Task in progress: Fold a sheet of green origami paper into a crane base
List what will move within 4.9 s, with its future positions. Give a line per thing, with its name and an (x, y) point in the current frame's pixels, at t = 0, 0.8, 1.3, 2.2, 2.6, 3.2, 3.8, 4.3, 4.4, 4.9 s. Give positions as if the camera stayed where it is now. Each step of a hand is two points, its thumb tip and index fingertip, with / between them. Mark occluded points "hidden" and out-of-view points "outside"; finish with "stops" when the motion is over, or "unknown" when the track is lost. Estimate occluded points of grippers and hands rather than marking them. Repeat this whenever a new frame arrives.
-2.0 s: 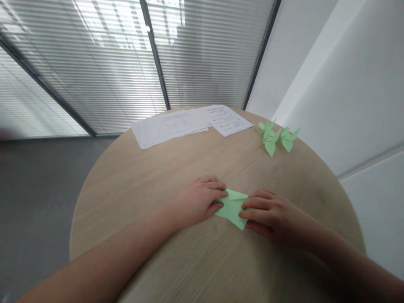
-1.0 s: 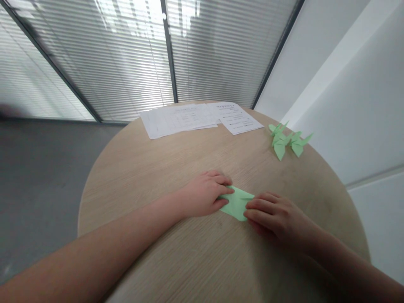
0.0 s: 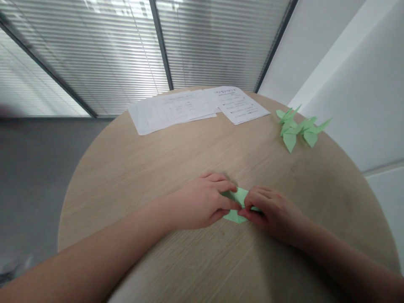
left hand: (230, 212)/(241, 211) (221, 231)/(237, 219) (222, 230)/(243, 219) (231, 230)/(248, 218) (235, 230)/(246, 220) (235, 235)/(250, 217) (236, 238)/(252, 216) stops
right hand: (243, 209)/(250, 214) (248, 203)/(247, 209) (247, 203)/(241, 206) (254, 201)/(245, 198) (260, 200)/(249, 198) (261, 201)/(249, 197) (260, 198)/(248, 195) (257, 205)/(245, 193) (259, 204)/(246, 193) (272, 199)/(262, 198)

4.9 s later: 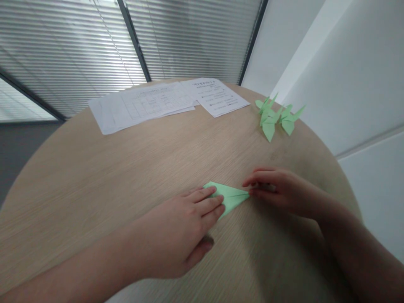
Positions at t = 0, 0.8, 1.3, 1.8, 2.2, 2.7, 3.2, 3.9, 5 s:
left hand: (214, 242)/(230, 212) (217, 243)/(234, 214) (215, 242)/(232, 211) (216, 242)/(230, 209) (215, 242)/(229, 211) (216, 241)/(230, 210) (217, 239)/(233, 211) (216, 241)/(234, 212) (234, 250)/(235, 214)
right hand: (252, 192)/(242, 192) (245, 192)/(253, 200) (245, 191)/(251, 199) (245, 193)/(250, 197) (256, 182)/(248, 184) (253, 191)/(236, 180) (256, 177)/(243, 169) (249, 189)/(232, 172) (238, 200)/(223, 188)

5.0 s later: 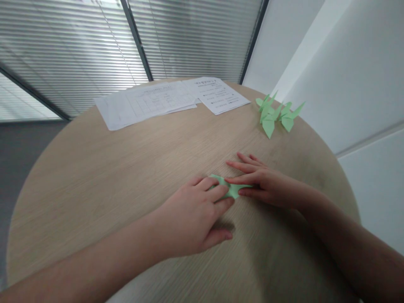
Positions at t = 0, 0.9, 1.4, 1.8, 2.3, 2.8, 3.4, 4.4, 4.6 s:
green origami paper folded into a diamond: (224, 189) (211, 181) (210, 183) (216, 178) (218, 182) (223, 179) (214, 158) (222, 164) (221, 167)
left hand: (233, 236)/(235, 205) (206, 189)/(200, 172) (202, 184)/(202, 171) (209, 171)/(202, 159) (196, 170)/(194, 171) (200, 170)/(201, 163) (210, 159)/(208, 169) (210, 162)/(212, 173) (209, 161)/(211, 173)
right hand: (238, 193)/(223, 181) (232, 189)/(219, 172) (224, 189)/(220, 188) (222, 187)/(218, 168) (225, 190)/(226, 179) (227, 180)/(235, 180) (227, 165)/(227, 148) (216, 168)/(219, 177) (217, 168)/(217, 177)

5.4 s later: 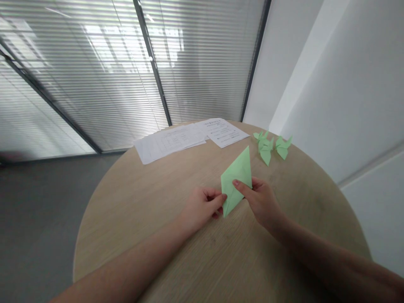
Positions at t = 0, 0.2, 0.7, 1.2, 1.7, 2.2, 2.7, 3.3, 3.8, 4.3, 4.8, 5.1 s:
green origami paper folded into a diamond: (236, 181) (243, 175) (245, 173) (245, 172) (246, 170) (240, 175) (233, 186) (225, 186) (228, 190) (225, 188) stops
left hand: (229, 197)/(226, 209) (230, 203)/(228, 211) (233, 200)/(230, 209) (234, 205)/(228, 213) (232, 202)/(226, 210) (233, 204)/(226, 214) (219, 188)/(219, 178) (220, 189)/(221, 181) (223, 193)/(229, 190) (217, 190)/(225, 193) (214, 190)/(218, 192) (222, 185)/(219, 187)
right hand: (233, 181)/(233, 187) (240, 174)/(239, 180) (241, 173)/(240, 179) (241, 172)/(240, 180) (243, 170)/(241, 176) (237, 175)/(235, 183) (230, 184)/(228, 190) (224, 194)/(223, 198) (226, 191)/(225, 198) (232, 189)/(224, 193) (229, 185)/(223, 193) (227, 187)/(222, 194)

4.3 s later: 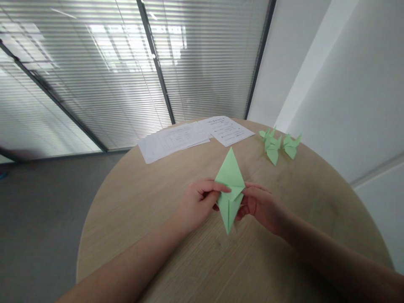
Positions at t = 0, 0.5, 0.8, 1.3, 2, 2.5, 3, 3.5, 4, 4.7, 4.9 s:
green origami paper folded into a diamond: (230, 189) (231, 187) (229, 188) (228, 190) (232, 190) (228, 184) (230, 181) (218, 173) (218, 174) (215, 174) (213, 173)
left hand: (221, 191)/(231, 195) (218, 191)/(223, 193) (227, 186)/(224, 187) (228, 190)/(225, 195) (228, 188)/(225, 200) (223, 183)/(220, 194) (231, 190)/(229, 202) (223, 183)/(221, 192) (224, 184)/(223, 191) (225, 184)/(220, 198) (223, 184)/(217, 200)
right hand: (238, 190)/(229, 194) (235, 186)/(228, 194) (233, 188)/(226, 195) (230, 192)/(224, 197) (230, 190)/(230, 197) (233, 184)/(229, 195) (234, 182)/(230, 194) (228, 191)/(224, 200) (223, 197)/(228, 208) (218, 203)/(223, 215) (217, 205)/(221, 216)

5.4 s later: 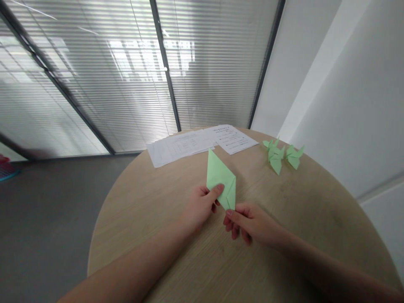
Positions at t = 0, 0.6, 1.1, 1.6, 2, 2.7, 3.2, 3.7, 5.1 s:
green origami paper folded into a diamond: (221, 181) (234, 196) (233, 196) (232, 202) (229, 203) (229, 195) (227, 192) (226, 189) (224, 187)
left hand: (225, 184)/(220, 202) (230, 189)/(228, 209) (234, 195)/(230, 208) (232, 192)/(232, 202) (229, 189)/(231, 195) (226, 187)/(229, 191) (224, 185)/(222, 188) (216, 186)/(220, 192) (224, 196)/(219, 185)
right hand: (223, 212)/(227, 225) (240, 192)/(244, 210) (237, 194)/(240, 211) (233, 198)/(237, 213) (227, 207)/(233, 217) (239, 193)/(234, 201) (234, 196)/(231, 198) (238, 192)/(238, 192) (233, 207)/(235, 194)

